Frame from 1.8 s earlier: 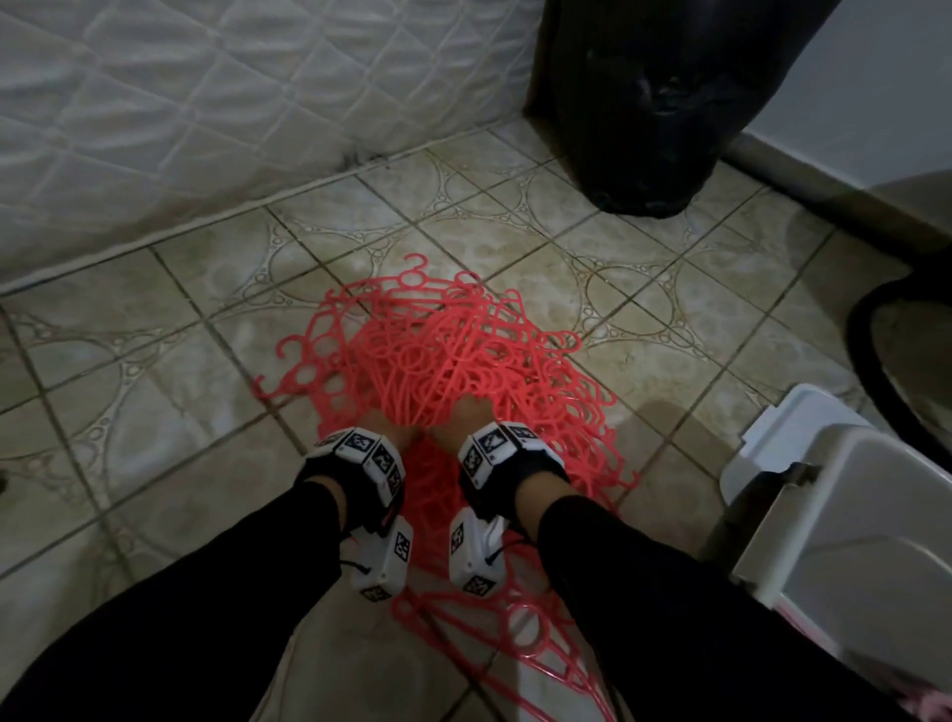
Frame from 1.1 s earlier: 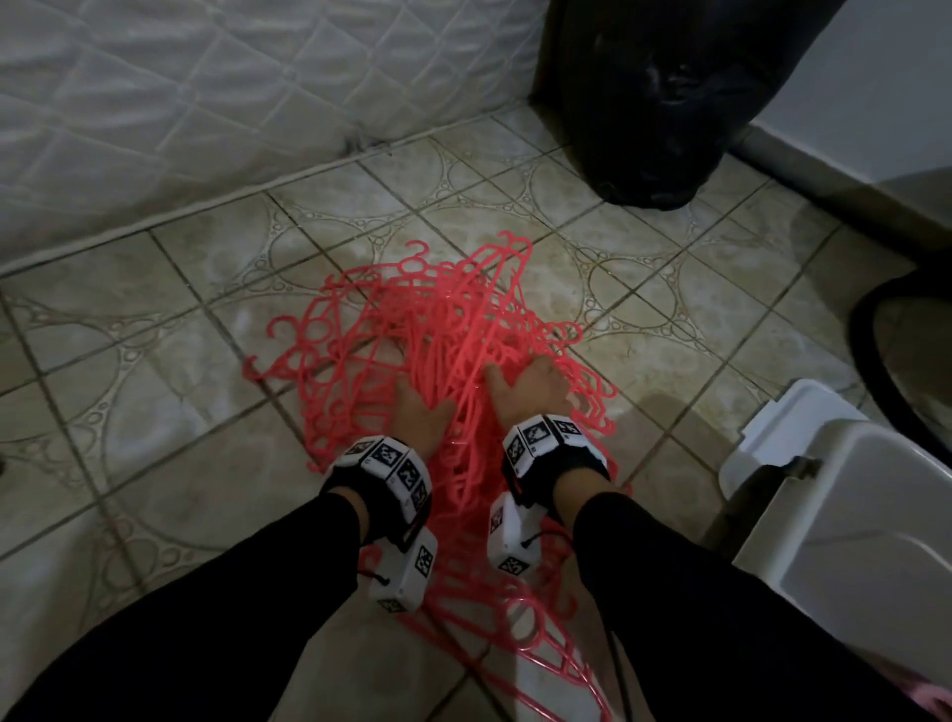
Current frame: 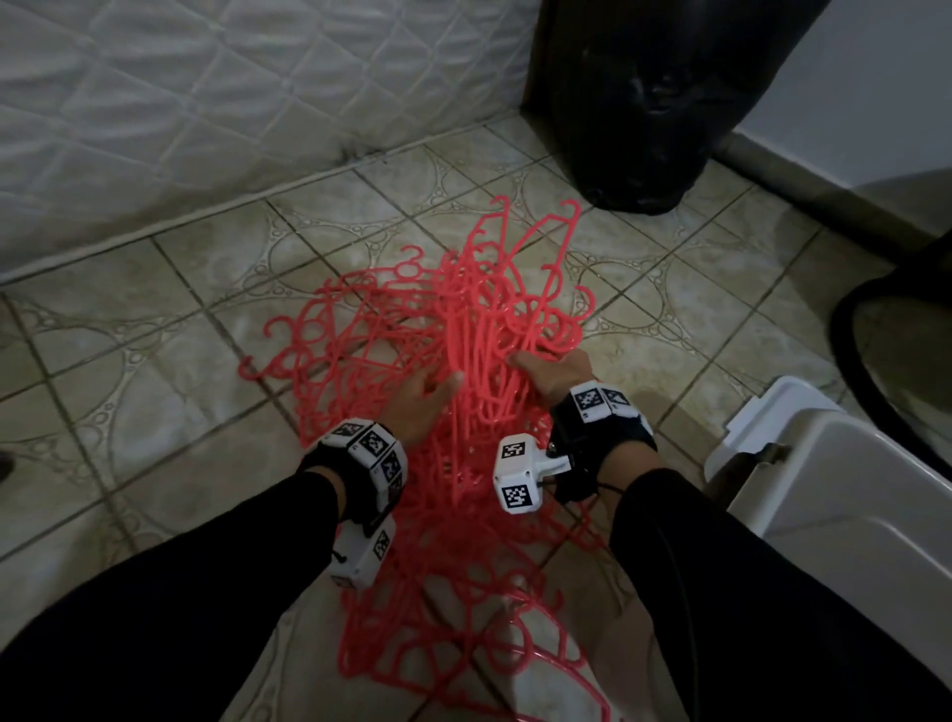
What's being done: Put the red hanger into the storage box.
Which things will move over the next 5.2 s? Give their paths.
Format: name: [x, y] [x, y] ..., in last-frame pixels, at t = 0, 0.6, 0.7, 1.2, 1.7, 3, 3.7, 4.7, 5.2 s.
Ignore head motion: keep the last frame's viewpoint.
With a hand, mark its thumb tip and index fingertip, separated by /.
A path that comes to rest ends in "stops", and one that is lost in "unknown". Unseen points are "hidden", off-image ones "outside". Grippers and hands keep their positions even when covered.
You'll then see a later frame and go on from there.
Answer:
bunch of red hangers: [503, 327] [693, 270] [721, 303] [808, 364] outside outside outside outside outside
left hand: [462, 372]/[456, 370] [423, 417]/[418, 430] [432, 423]/[435, 424] [576, 247]/[630, 313] outside [896, 647]/[874, 684] [821, 551]/[844, 576] [853, 553]/[875, 580] outside
right hand: [495, 347]/[512, 360] [692, 292]/[692, 284] [704, 324]/[703, 319] [820, 407]/[810, 401] outside outside/[941, 709] outside/[861, 683] outside outside

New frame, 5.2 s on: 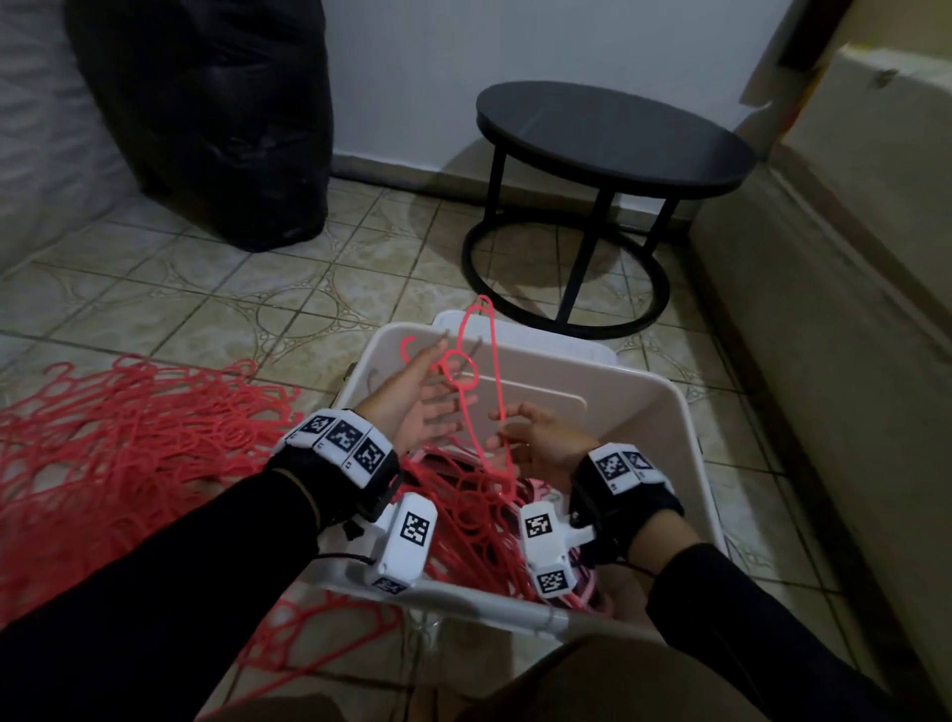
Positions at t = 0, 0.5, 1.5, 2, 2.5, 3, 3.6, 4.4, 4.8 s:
bunch of red hangers: [473, 514] [473, 514] [467, 499] [465, 493] [467, 488] [468, 490] [440, 474] [457, 484] [449, 474]
left hand: [444, 339]/[469, 370] [392, 353]/[430, 388] [415, 366]/[436, 412] [452, 377]/[460, 417] [437, 391]/[463, 431] [444, 373]/[470, 412] [442, 393]/[422, 424] [456, 406]/[449, 417] [437, 406]/[423, 392]
right hand: [503, 432]/[493, 418] [519, 448]/[516, 447] [532, 436]/[530, 445] [506, 432]/[500, 438] [482, 431]/[486, 438] [461, 412]/[462, 422] [460, 418]/[446, 412] [509, 414]/[509, 408] [526, 423]/[528, 418]

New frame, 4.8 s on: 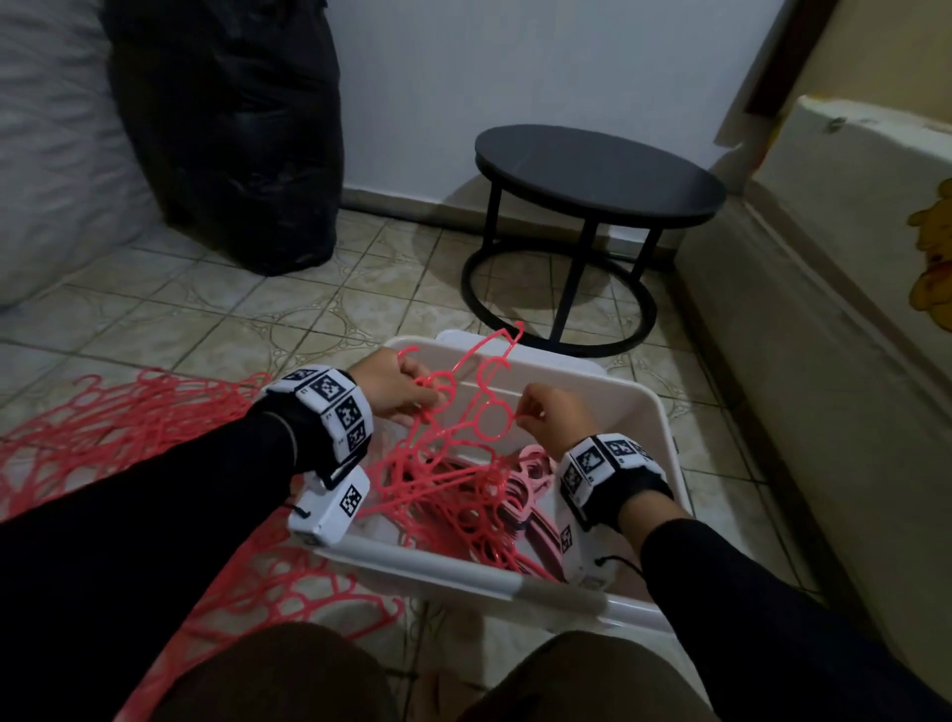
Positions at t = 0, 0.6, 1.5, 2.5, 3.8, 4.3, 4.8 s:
bunch of red hangers: [449, 462] [459, 453] [452, 460] [446, 450] [428, 421] [474, 420] [494, 444]
left hand: [439, 402]/[427, 389] [457, 383]/[456, 382] [460, 337]/[472, 399] [465, 372]/[452, 390] [415, 359]/[410, 373] [435, 353]/[433, 374] [496, 340]/[508, 379]
right hand: [517, 421]/[519, 416] [492, 413]/[486, 392] [480, 407]/[482, 406] [485, 415]/[481, 399] [521, 426]/[521, 430] [565, 404]/[565, 398] [492, 390]/[503, 375]

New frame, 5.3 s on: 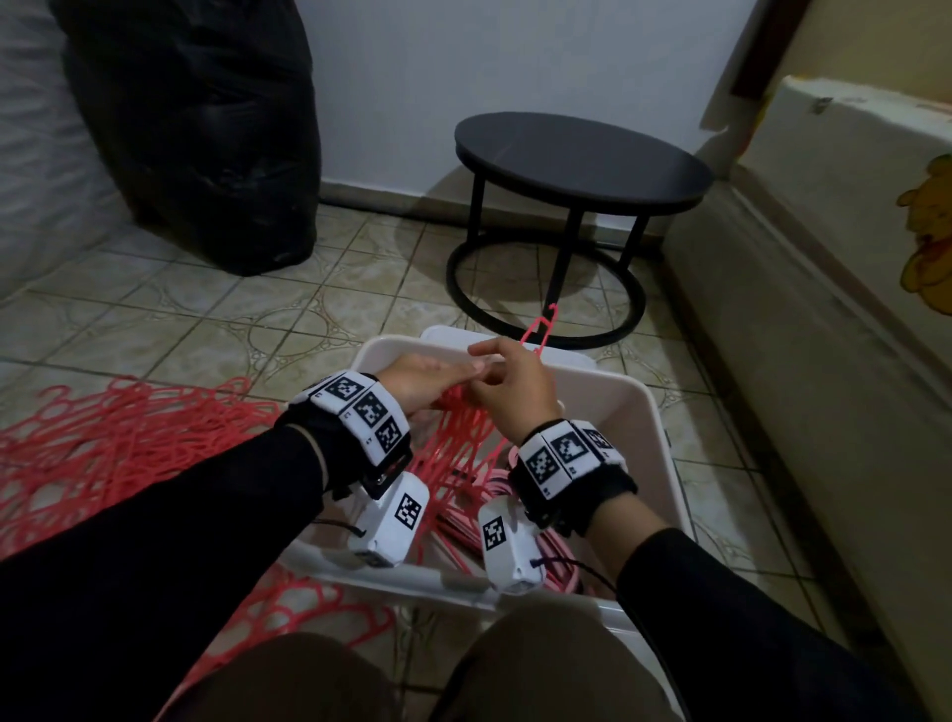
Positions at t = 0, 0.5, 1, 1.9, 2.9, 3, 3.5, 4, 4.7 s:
bunch of red hangers: [461, 439] [463, 405] [454, 375] [444, 351] [428, 383] [440, 392] [450, 405] [433, 398] [420, 394]
left hand: [484, 363]/[468, 386] [453, 337]/[456, 357] [415, 303]/[424, 328] [407, 269]/[419, 286] [438, 326]/[434, 345] [456, 331]/[450, 353] [483, 345]/[464, 359] [451, 345]/[436, 367] [426, 350]/[408, 354]
right hand: [471, 379]/[468, 354] [524, 450]/[523, 448] [480, 504]/[478, 470] [454, 484]/[456, 484] [542, 409]/[536, 413] [519, 396]/[514, 403] [461, 397]/[462, 407] [437, 409]/[438, 413] [456, 501]/[453, 503]

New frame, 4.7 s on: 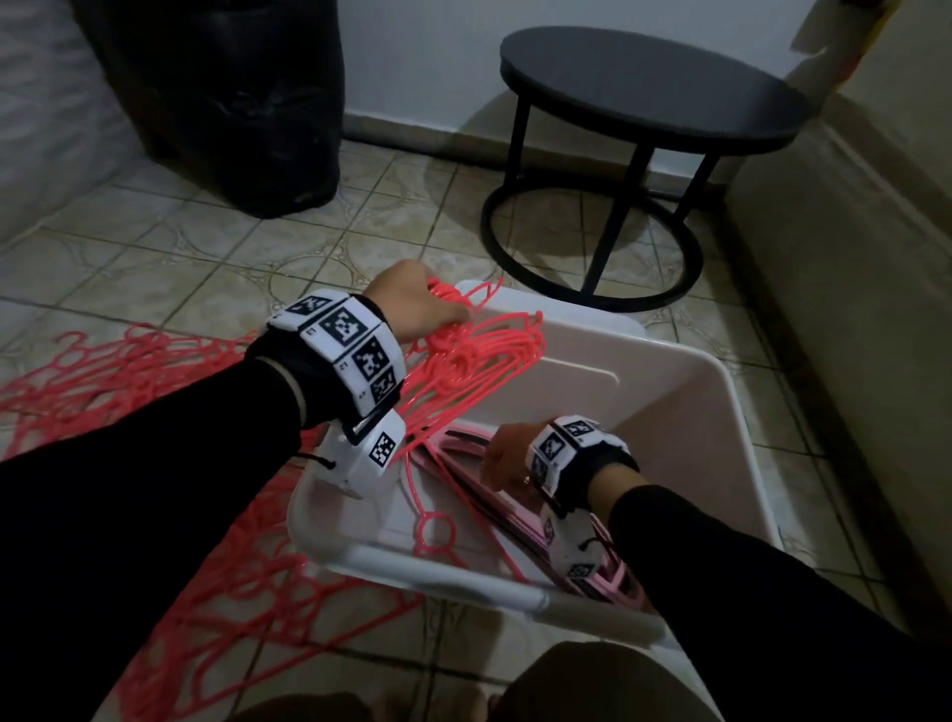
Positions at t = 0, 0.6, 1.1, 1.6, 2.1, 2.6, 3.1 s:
bunch of red hangers: [461, 365] [461, 353] [476, 285] [525, 350] [526, 368] [514, 375] [502, 413]
single red hanger: [443, 518] [433, 525] [478, 460] [540, 379] hidden hidden hidden
left hand: [471, 312]/[449, 316] [472, 285]/[463, 304] [467, 191]/[467, 223] [525, 263]/[514, 311] [570, 345]/[548, 318] [532, 320]/[520, 305] [535, 341]/[536, 326]
right hand: [495, 482]/[490, 483] [425, 508]/[421, 473] [472, 454]/[471, 455] [536, 375]/[533, 375] [531, 387]/[530, 383] [569, 370]/[589, 290] [538, 392]/[534, 351]

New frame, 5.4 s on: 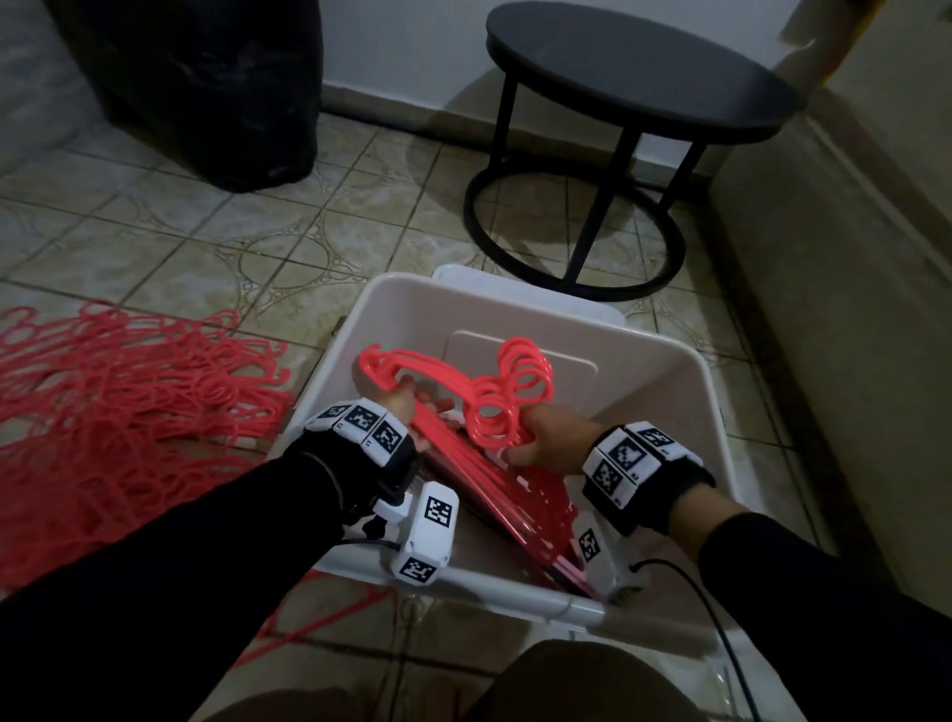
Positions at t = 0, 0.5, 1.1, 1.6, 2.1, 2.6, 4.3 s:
bunch of red hangers: [483, 439] [486, 474] [453, 521] [452, 522] [444, 535] [448, 538] [464, 538]
left hand: [410, 382]/[420, 396] [403, 348]/[388, 369] [396, 333]/[401, 349] [394, 333]/[402, 351] [394, 330]/[399, 349] [395, 331]/[400, 347] [443, 502]/[443, 487]
right hand: [500, 456]/[504, 438] [503, 490]/[502, 478] [489, 507]/[485, 467] [491, 550]/[525, 530] [473, 476]/[462, 481] [448, 506]/[473, 485] [488, 480]/[492, 463]

